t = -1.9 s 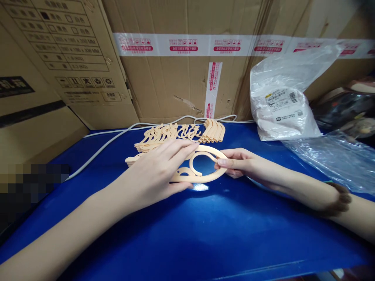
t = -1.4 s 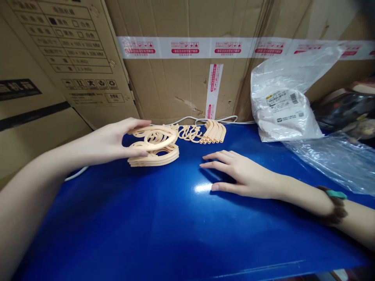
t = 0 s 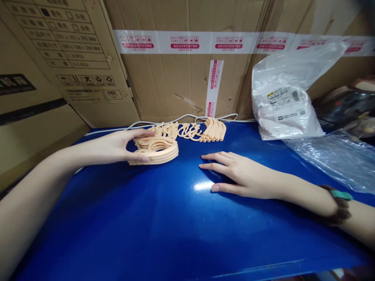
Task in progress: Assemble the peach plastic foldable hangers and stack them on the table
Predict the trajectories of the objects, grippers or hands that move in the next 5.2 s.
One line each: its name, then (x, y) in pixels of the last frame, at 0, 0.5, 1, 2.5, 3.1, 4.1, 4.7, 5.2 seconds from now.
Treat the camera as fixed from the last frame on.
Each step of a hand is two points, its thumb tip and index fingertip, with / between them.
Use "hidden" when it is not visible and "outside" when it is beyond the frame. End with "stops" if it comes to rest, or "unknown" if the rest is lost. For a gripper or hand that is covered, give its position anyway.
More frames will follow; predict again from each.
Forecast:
peach plastic hanger hook: hidden hidden hidden hidden hidden (196, 132) (193, 132) (196, 110)
left hand: (154, 156)/(155, 134) (154, 156)/(155, 133) (152, 157)/(155, 134) (151, 161)/(155, 130) (151, 121)/(159, 114) (192, 182)/(200, 166) stops

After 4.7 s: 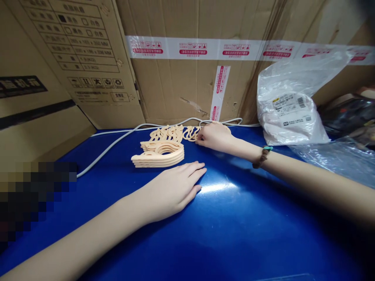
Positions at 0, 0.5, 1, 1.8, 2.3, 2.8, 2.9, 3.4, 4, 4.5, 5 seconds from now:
peach plastic hanger hook: (199, 136) (204, 115) (206, 161) (204, 164) (203, 160) (206, 164) (207, 166) (222, 148) (223, 148) (224, 148) (226, 147)
curved peach hanger arm: hidden hidden hidden (231, 137) (202, 194) (202, 194) (202, 194) (206, 192) (203, 184) (199, 175) (202, 179)
left hand: (201, 186)/(207, 170) (201, 186)/(207, 170) (211, 171)/(204, 190) (201, 164)/(199, 178) (201, 161)/(200, 170) (204, 165)/(207, 170) (204, 166)/(210, 171) (209, 177)/(201, 173) (204, 186)/(200, 190) (208, 176)/(202, 179) (206, 181)/(199, 189)
right hand: (198, 140)/(202, 142) (204, 112)/(209, 122) (211, 180)/(214, 181) (234, 144)/(230, 141) (238, 152)/(224, 148) (219, 164)/(217, 174) (216, 174)/(219, 182) (216, 161)/(217, 166) (217, 160)/(216, 154) (217, 162)/(220, 159) (220, 162)/(222, 156)

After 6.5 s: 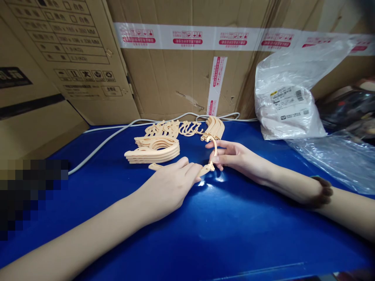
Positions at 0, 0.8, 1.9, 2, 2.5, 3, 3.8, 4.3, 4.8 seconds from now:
peach plastic hanger hook: (215, 145) (217, 146) (219, 145) (219, 145) (219, 146) (220, 145) (208, 152) (205, 153) (203, 151)
curved peach hanger arm: (180, 173) (179, 175) (177, 174) (177, 174) (177, 175) (177, 176) (183, 199) (177, 198) (175, 197)
left hand: (197, 176)/(197, 180) (196, 178)/(197, 181) (193, 181)/(199, 174) (194, 180)/(199, 173) (197, 179)/(201, 165) (198, 178)/(203, 167) (207, 174)/(202, 181) (205, 173)/(211, 171) (202, 172)/(208, 168)
right hand: (211, 161)/(205, 149) (213, 162)/(207, 141) (212, 163)/(206, 139) (212, 162)/(205, 138) (211, 163)/(205, 137) (211, 164)/(206, 138) (209, 158)/(206, 151) (226, 127)/(227, 130) (218, 123)/(227, 132)

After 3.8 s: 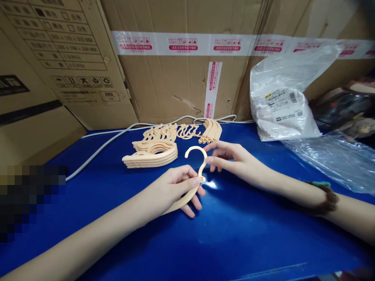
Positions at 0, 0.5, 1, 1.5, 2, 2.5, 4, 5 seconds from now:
curved peach hanger arm: (180, 203) (175, 203) (173, 202) (173, 203) (174, 202) (173, 202) (173, 202) (174, 199)
curved peach hanger arm: hidden (219, 131) (219, 129) (225, 126) (231, 127) (231, 127) (220, 175) (217, 181)
left hand: (204, 178)/(199, 185) (202, 177)/(208, 175) (199, 176)/(206, 171) (199, 175)/(206, 172) (200, 176)/(207, 173) (201, 176)/(207, 173) (200, 173)/(208, 175) (201, 176)/(206, 176)
right hand: (206, 162)/(203, 155) (222, 130)/(224, 132) (215, 126)/(224, 134) (221, 122)/(226, 128) (229, 123)/(222, 131) (226, 123)/(225, 130) (214, 183)/(210, 179) (211, 186)/(211, 185)

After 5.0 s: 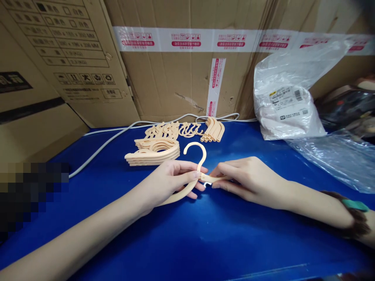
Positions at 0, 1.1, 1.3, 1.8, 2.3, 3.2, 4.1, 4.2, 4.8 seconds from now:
peach plastic hanger hook: (204, 152) (206, 154) (208, 154) (211, 159) (212, 158) (210, 157) (212, 158) stops
curved peach hanger arm: (178, 197) (180, 196) (182, 196) (173, 193) (170, 187) (172, 187) (219, 185) stops
curved peach hanger arm: (221, 180) (221, 181) (221, 181) (225, 180) (222, 167) (216, 160) (215, 151) (215, 151) (214, 156)
left hand: (205, 174)/(209, 174) (207, 173)/(212, 177) (207, 175)/(212, 181) (206, 179)/(195, 202) (207, 184)/(194, 193) (204, 190)/(195, 196) (203, 188)/(199, 187) (202, 186)/(198, 186) (203, 186)/(204, 184)
right hand: (215, 184)/(214, 183) (215, 186)/(214, 187) (215, 186)/(215, 187) (217, 190)/(217, 188) (218, 175)/(216, 157) (218, 175)/(208, 166) (226, 161)/(218, 162) (226, 159)/(219, 161) (223, 157)/(223, 160)

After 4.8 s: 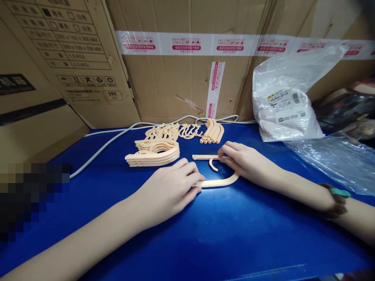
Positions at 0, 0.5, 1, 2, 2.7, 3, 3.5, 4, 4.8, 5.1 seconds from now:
peach plastic hanger hook: (211, 162) (211, 160) (213, 158) (212, 158) (216, 151) (222, 155) (220, 155) (221, 151) stops
curved peach hanger arm: (218, 183) (213, 182) (212, 181) (211, 181) (212, 177) (214, 181) (218, 178) (217, 175) (215, 176) (215, 177)
curved peach hanger arm: (213, 157) (212, 156) (216, 155) (215, 154) (221, 148) (232, 152) (226, 151) (228, 146) (228, 141) (227, 142)
small peach hanger end piece: hidden hidden hidden (174, 129) (180, 75) (185, 109) (194, 170) (192, 172) (195, 174) (193, 179)
left hand: (201, 187)/(203, 185) (185, 123)/(181, 123) (192, 129)/(182, 119) (181, 131)/(174, 125) (189, 53)/(187, 64) (209, 157)/(208, 160) (198, 174)/(190, 182) (192, 177)/(185, 185) (197, 176)/(191, 190) (201, 185)/(189, 187)
right hand: (222, 158)/(222, 161) (216, 178)/(209, 174) (214, 182)/(216, 184) (213, 181)/(217, 183) (217, 182)/(220, 186) (220, 184)/(221, 187) (220, 184)/(216, 180) (218, 180)/(211, 176) (217, 179)/(210, 172) (218, 182)/(209, 173)

